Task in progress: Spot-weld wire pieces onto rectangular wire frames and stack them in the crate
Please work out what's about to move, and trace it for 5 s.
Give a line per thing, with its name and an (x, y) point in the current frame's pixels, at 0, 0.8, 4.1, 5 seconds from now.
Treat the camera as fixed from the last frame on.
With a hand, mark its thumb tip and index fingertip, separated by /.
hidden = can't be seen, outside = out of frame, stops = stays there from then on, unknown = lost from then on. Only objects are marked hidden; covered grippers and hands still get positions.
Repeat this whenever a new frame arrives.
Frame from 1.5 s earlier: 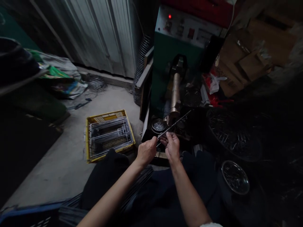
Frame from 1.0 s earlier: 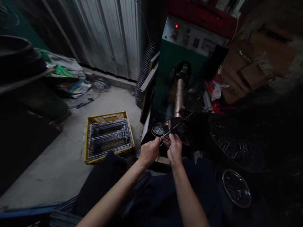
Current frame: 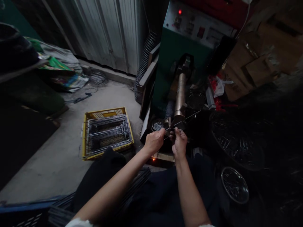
rectangular wire frame: (179, 123) (101, 135) (106, 133) (106, 133)
left hand: (162, 134)/(162, 135) (110, 143)/(114, 142) unknown
right hand: (176, 128)/(175, 131) (140, 194)/(140, 196) unknown

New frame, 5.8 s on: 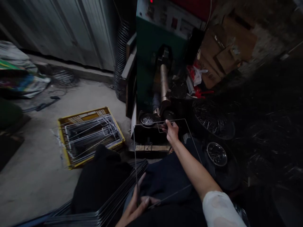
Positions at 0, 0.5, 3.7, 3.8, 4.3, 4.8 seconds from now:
rectangular wire frame: (165, 160) (166, 156) (157, 153) (157, 154) (159, 152) (162, 149)
small U-shaped wire piece: (165, 127) (165, 125) (155, 122) (155, 121) (158, 120) (161, 118)
straight wire rod: hidden hidden hidden hidden (168, 160) (165, 143)
left hand: (147, 196)/(142, 176) (149, 196)/(145, 174) (135, 197)/(123, 178) (134, 197)/(123, 177) (134, 191)/(127, 170) (136, 184)/(129, 166)

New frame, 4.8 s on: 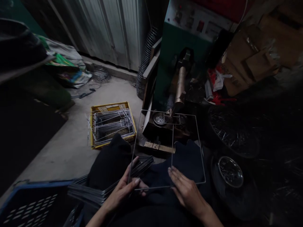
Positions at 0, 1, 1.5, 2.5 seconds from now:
rectangular wire frame: (168, 149) (167, 140) (167, 138) (168, 96)
small U-shaped wire piece: (172, 119) (172, 112) (171, 112) (169, 79)
straight wire rod: (172, 145) (172, 138) (172, 138) (171, 98)
left hand: (138, 177)/(135, 159) (140, 165)/(137, 150) (143, 162)/(138, 148) (149, 111)/(143, 101)
right hand: (176, 185)/(169, 171) (177, 174)/(170, 161) (177, 171)/(171, 158) (175, 118)/(172, 113)

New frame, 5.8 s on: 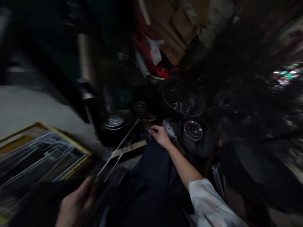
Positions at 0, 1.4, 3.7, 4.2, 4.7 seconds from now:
rectangular wire frame: (118, 154) (86, 142) hidden hidden hidden
short metal pin: (148, 129) (103, 125) hidden hidden hidden
short metal pin: hidden hidden hidden (167, 134) (156, 141)
left hand: (100, 183)/(101, 183) (57, 194)/(65, 194) unknown
right hand: (149, 129)/(149, 130) (100, 124)/(105, 124) (197, 130)/(197, 130) (173, 137)/(167, 136) (155, 142)/(154, 142)

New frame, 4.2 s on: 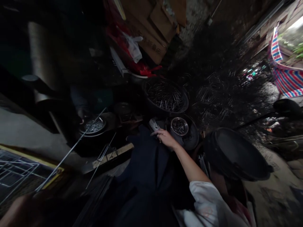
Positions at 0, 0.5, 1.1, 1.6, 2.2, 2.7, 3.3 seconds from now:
rectangular wire frame: hidden hidden (92, 126) (93, 116) (93, 114) (93, 115) (99, 107)
short metal pin: (153, 134) (140, 142) (73, 150) (75, 139) (74, 135) (71, 133) (82, 126)
right hand: (159, 136)/(153, 135) (140, 143)/(139, 144) (72, 147)/(80, 147) (75, 136)/(83, 136) (74, 132)/(80, 131) (74, 129)/(81, 130) (83, 120)/(89, 124)

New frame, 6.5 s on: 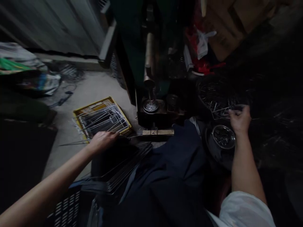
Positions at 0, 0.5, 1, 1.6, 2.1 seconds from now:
rectangular wire frame: (100, 141) (137, 123) (147, 133) (157, 144) (157, 149)
small U-shaped wire piece: (224, 112) (202, 129) (181, 141) (162, 119) (158, 122)
left hand: (116, 137)/(116, 137) (120, 133)/(123, 136) unknown
right hand: (229, 109)/(232, 105) (205, 121)/(205, 121) (184, 128)/(186, 127) (167, 115)/(167, 117) (162, 116)/(162, 118)

